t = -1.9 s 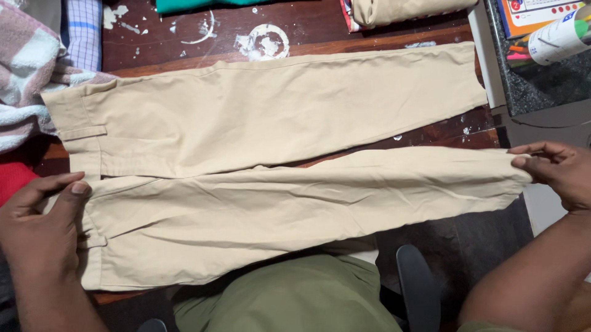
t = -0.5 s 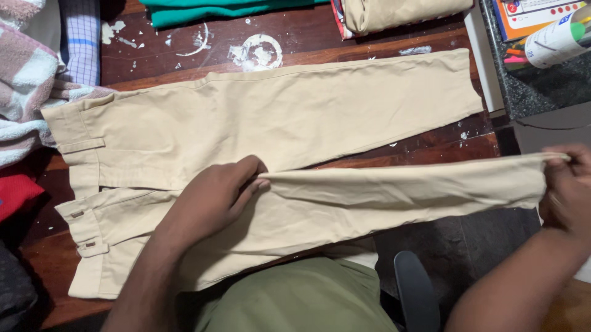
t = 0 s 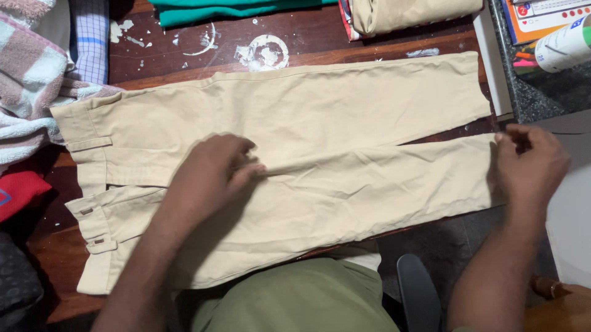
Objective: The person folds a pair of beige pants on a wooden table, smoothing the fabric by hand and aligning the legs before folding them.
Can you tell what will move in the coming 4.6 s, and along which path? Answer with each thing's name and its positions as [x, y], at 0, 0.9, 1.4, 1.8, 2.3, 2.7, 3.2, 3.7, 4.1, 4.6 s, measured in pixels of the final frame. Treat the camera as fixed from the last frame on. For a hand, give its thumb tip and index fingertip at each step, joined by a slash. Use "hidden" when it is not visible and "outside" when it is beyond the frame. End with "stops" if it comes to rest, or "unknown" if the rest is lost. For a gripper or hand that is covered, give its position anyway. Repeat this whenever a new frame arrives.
beige pants: [282, 166] [271, 145] [266, 121] [275, 127] [280, 136] [255, 142] [260, 134] stops
left hand: [258, 168]/[249, 148] [113, 55]/[105, 63] [205, 129]/[192, 101] [172, 199]/[125, 164] [159, 228]/[118, 188] [196, 226]/[164, 192] [181, 217]/[165, 176] [205, 226]/[169, 172] [203, 221]/[167, 171] [246, 187]/[236, 155]
right hand: [496, 140]/[504, 133] [495, 36]/[491, 25] [470, 76]/[494, 53] [481, 166]/[501, 167] [507, 144]/[507, 145] [376, 158]/[383, 144] [178, 222]/[174, 175] [277, 181]/[309, 132] [438, 138]/[484, 115] [331, 153]/[354, 108]

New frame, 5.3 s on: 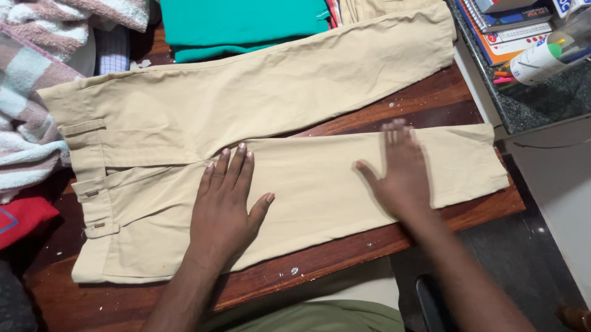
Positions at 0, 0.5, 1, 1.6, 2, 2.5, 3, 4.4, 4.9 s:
left hand: [272, 194]/[248, 151] [275, 195]/[248, 154] [263, 194]/[256, 157] [261, 194]/[252, 156] [268, 201]/[252, 153] [267, 202]/[249, 153] [308, 193]/[293, 155] [345, 177]/[337, 144] [238, 226]/[183, 189]
right hand: [359, 164]/[392, 123] [453, 141]/[495, 112] [274, 195]/[277, 152] [436, 144]/[459, 111] [271, 197]/[273, 151] [429, 144]/[465, 112] [326, 176]/[325, 142] [349, 167]/[350, 134] [445, 156]/[480, 124]

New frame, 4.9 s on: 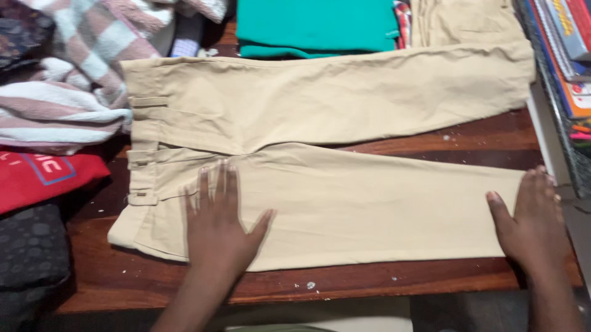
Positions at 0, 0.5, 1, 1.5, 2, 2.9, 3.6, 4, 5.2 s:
left hand: [271, 213]/[229, 164] [242, 200]/[209, 163] [284, 203]/[271, 160] [288, 204]/[275, 158] [310, 199]/[312, 161] [222, 212]/[200, 166] [171, 209]/[174, 190] [164, 201]/[167, 183] [138, 244]/[137, 225]
right hand: [489, 194]/[535, 170] [451, 179]/[487, 147] [299, 208]/[317, 159] [477, 180]/[523, 156] [315, 198]/[323, 159] [460, 181]/[507, 146] [198, 233]/[217, 171] [329, 198]/[365, 149] [552, 239]/[550, 240]

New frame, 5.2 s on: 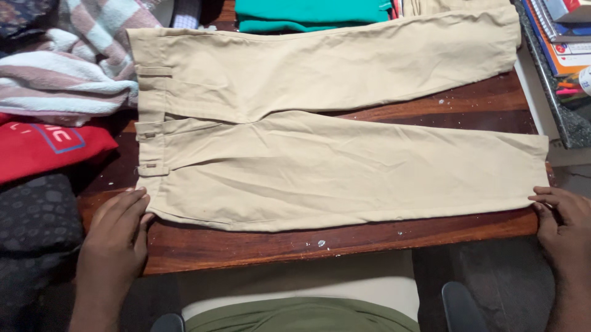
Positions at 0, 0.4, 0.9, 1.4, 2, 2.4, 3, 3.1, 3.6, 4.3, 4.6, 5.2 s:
beige pants: [319, 120] [317, 146] [325, 160] [320, 102] [300, 110] [306, 109] [304, 112] [306, 108] [293, 135] [287, 150] stops
left hand: [147, 217]/[146, 197] [117, 257]/[119, 237] [70, 164]/[82, 172] [84, 103]/[91, 108] [84, 81]/[81, 96] [127, 104]/[135, 104] [123, 97]/[131, 98] [117, 95]/[123, 95] [54, 115]/[51, 125] [140, 132]/[115, 112] [211, 156]/[194, 118] [217, 158]/[193, 118]
right hand: [540, 203]/[538, 205] [558, 228]/[555, 225] [576, 124]/[581, 109] [501, 32]/[498, 22] [466, 46]/[477, 47] [478, 41]/[475, 48] [485, 43]/[482, 43] [488, 39]/[486, 41] [507, 64]/[513, 65] [471, 88]/[479, 83] [280, 140]/[284, 110] [391, 105]/[421, 81]

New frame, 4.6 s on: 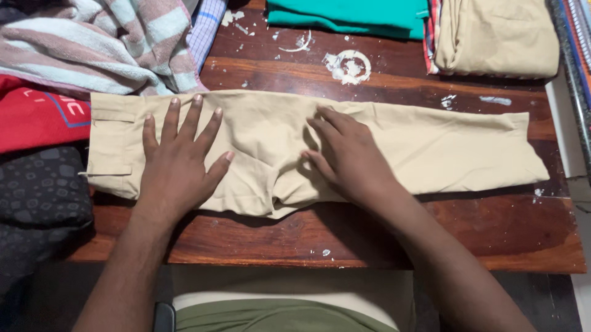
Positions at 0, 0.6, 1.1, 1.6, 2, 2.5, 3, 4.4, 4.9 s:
left hand: [230, 156]/[217, 112] [237, 161]/[216, 111] [240, 155]/[237, 123] [266, 160]/[252, 113] [254, 151]/[244, 112] [279, 160]/[279, 125] [292, 171]/[281, 124] [213, 125]/[203, 98] [270, 162]/[252, 118]
right hand: [307, 150]/[316, 116] [432, 124]/[471, 101] [237, 158]/[236, 119] [335, 142]/[369, 111] [426, 129]/[466, 103] [284, 172]/[286, 135] [464, 133]/[498, 103] [493, 121]/[554, 106] [293, 173]/[304, 125]

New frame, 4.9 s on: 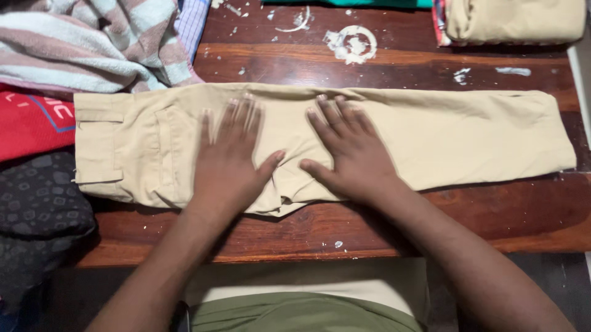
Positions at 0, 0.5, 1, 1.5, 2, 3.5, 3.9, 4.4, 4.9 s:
left hand: [278, 153]/[256, 106] [229, 149]/[184, 99] [161, 202]/[150, 166] [142, 202]/[149, 165] [140, 206]/[149, 165] [137, 208]/[146, 169] [135, 213]/[141, 178] stops
right hand: [303, 163]/[312, 110] [482, 114]/[529, 81] [555, 167]/[561, 148] [553, 173]/[550, 150] [575, 152]/[590, 123] [556, 91]/[560, 89] [568, 90]/[568, 89] [566, 142]/[577, 146] [568, 148]/[578, 143]

